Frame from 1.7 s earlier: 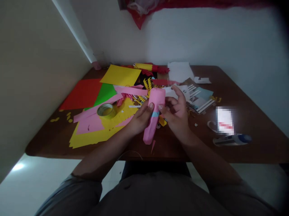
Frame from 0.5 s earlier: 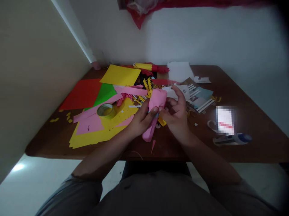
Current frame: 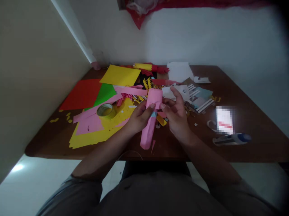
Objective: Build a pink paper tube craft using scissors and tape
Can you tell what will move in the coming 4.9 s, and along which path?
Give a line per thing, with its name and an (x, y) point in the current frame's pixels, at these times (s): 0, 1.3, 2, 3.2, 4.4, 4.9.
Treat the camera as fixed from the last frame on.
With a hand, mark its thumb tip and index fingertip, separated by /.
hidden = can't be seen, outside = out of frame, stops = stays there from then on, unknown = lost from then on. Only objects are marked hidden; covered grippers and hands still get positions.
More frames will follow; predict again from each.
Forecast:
right hand: (160, 106)/(170, 88) (161, 113)/(176, 97) (158, 114)/(167, 101) (156, 109)/(171, 86) (158, 106)/(161, 94) (157, 109)/(168, 90)

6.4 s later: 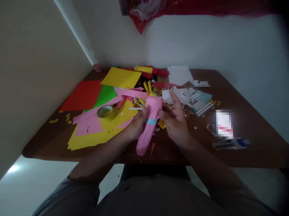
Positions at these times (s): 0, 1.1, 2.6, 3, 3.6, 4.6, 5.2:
left hand: (149, 105)/(158, 118) (151, 105)/(155, 111) (151, 106)/(153, 111) unknown
right hand: (159, 112)/(170, 89) (158, 115)/(171, 92) (156, 116)/(159, 116) (153, 117)/(157, 117) (152, 117)/(156, 116) (154, 112)/(157, 116) (154, 113)/(155, 114)

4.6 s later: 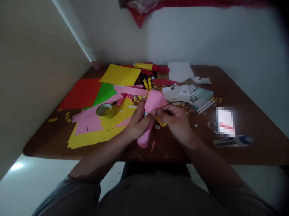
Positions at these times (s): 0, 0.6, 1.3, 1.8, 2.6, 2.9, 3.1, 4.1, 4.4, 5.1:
pink paper tube with blue band: (150, 118) (150, 117) (148, 116) (152, 114) (151, 116) (148, 113) (150, 115) (151, 118) (150, 119) (145, 114)
left hand: (155, 110)/(155, 103) (154, 112)/(151, 99) (153, 113)/(149, 98) (153, 112)/(151, 99) (153, 106)/(152, 99) (147, 101)/(148, 101) (148, 102)/(150, 99) (151, 105)/(153, 102) (148, 103)/(154, 104) (142, 98)/(144, 101)
right hand: (154, 110)/(157, 114) (154, 110)/(155, 112) (154, 111)/(154, 106) (160, 105)/(160, 107) (156, 108)/(158, 111) (157, 107)/(158, 107) (157, 107)/(158, 111) (158, 109)/(160, 114) (159, 110)/(163, 112) (143, 134)/(147, 99)

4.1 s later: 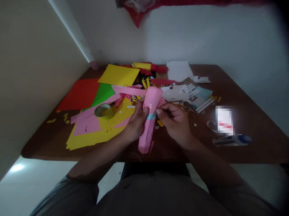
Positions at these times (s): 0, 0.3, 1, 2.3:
pink paper tube with blue band: (149, 119) (148, 119) (144, 114) (142, 105)
left hand: (149, 106)/(151, 102) (146, 103)/(152, 105) (140, 99)/(142, 102) (144, 93)/(147, 99)
right hand: (155, 109)/(158, 115) (157, 111)/(161, 113) (141, 135)/(145, 99) (175, 114)/(176, 111)

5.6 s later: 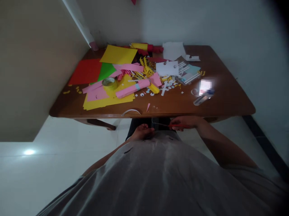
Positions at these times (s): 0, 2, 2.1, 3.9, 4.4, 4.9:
yellow-handled scissors: (170, 125) (169, 97) (170, 95) (174, 89) stops
left hand: (155, 129)/(146, 128) (126, 123)/(124, 120) (125, 119)/(123, 117) (117, 86)/(109, 83) (124, 86)/(122, 82) (140, 86)/(144, 85)
right hand: (171, 131)/(172, 130) (170, 104)/(172, 103) (170, 101)/(171, 100) unknown

